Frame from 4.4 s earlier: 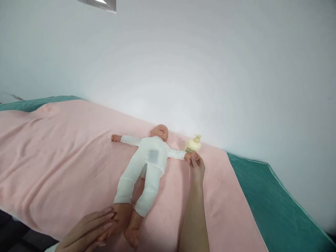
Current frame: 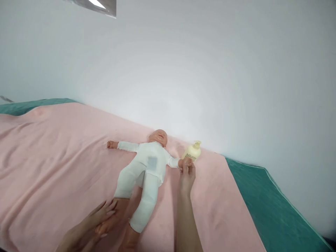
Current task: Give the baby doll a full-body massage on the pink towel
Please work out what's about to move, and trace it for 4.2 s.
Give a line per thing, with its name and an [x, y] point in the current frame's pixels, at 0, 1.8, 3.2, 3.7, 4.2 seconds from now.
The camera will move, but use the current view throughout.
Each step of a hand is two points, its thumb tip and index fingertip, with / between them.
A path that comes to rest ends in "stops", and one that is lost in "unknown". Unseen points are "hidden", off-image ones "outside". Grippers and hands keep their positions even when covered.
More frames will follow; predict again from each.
left hand: [103, 230]/[112, 211] [109, 230]/[114, 220] unknown
right hand: [185, 160]/[186, 158] [191, 163]/[191, 166] [193, 163]/[191, 166] [193, 164]/[192, 169] [178, 163]/[182, 156]

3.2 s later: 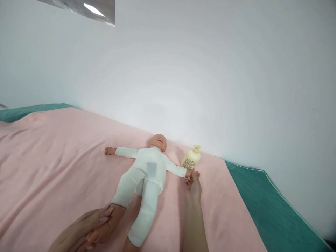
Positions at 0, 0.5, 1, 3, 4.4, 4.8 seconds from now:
right hand: [193, 168]/[191, 171] [193, 169]/[192, 174] [178, 168]/[182, 162] [185, 168]/[190, 165] [191, 171]/[191, 172] [191, 169]/[190, 173]

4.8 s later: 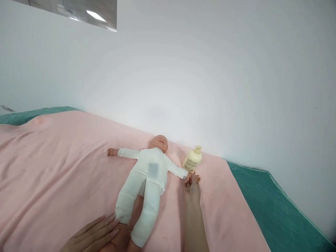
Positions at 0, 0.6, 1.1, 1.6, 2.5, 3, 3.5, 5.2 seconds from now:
left hand: outside/[115, 230] [124, 190]/[132, 172] [124, 189]/[132, 170] outside/[106, 227] unknown
right hand: [193, 170]/[191, 173] [162, 177]/[156, 169] [170, 172]/[170, 163] [195, 172]/[194, 174] outside/[148, 250] outside/[142, 246] [145, 248]/[152, 224] outside/[144, 248]

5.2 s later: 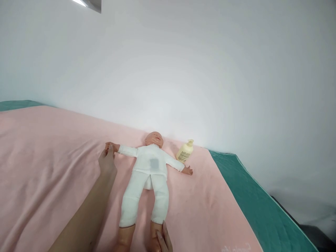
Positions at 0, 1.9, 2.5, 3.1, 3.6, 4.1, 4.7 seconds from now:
right hand: [152, 247]/[157, 229] [149, 247]/[151, 225] [166, 186]/[166, 172] [167, 197]/[167, 181] outside/[157, 234] [156, 243]/[158, 225] [165, 184]/[168, 175]

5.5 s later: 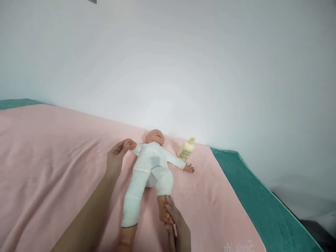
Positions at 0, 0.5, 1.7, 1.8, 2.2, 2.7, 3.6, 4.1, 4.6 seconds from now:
right hand: [170, 218]/[168, 202] [161, 248]/[164, 226] [175, 180]/[175, 168] [176, 190]/[176, 176] [160, 239]/[160, 220] [147, 246]/[149, 231] [173, 176]/[172, 165] [169, 229]/[173, 210] [152, 247]/[155, 224]

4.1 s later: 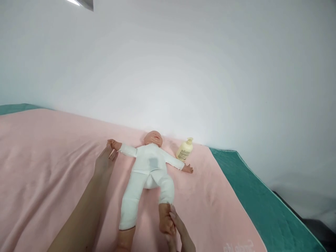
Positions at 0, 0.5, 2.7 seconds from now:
left hand: [110, 145]/[113, 143] [109, 148]/[111, 149] [112, 149]/[103, 145]
right hand: [167, 230]/[171, 211] [150, 249]/[154, 225] [176, 220]/[174, 204]

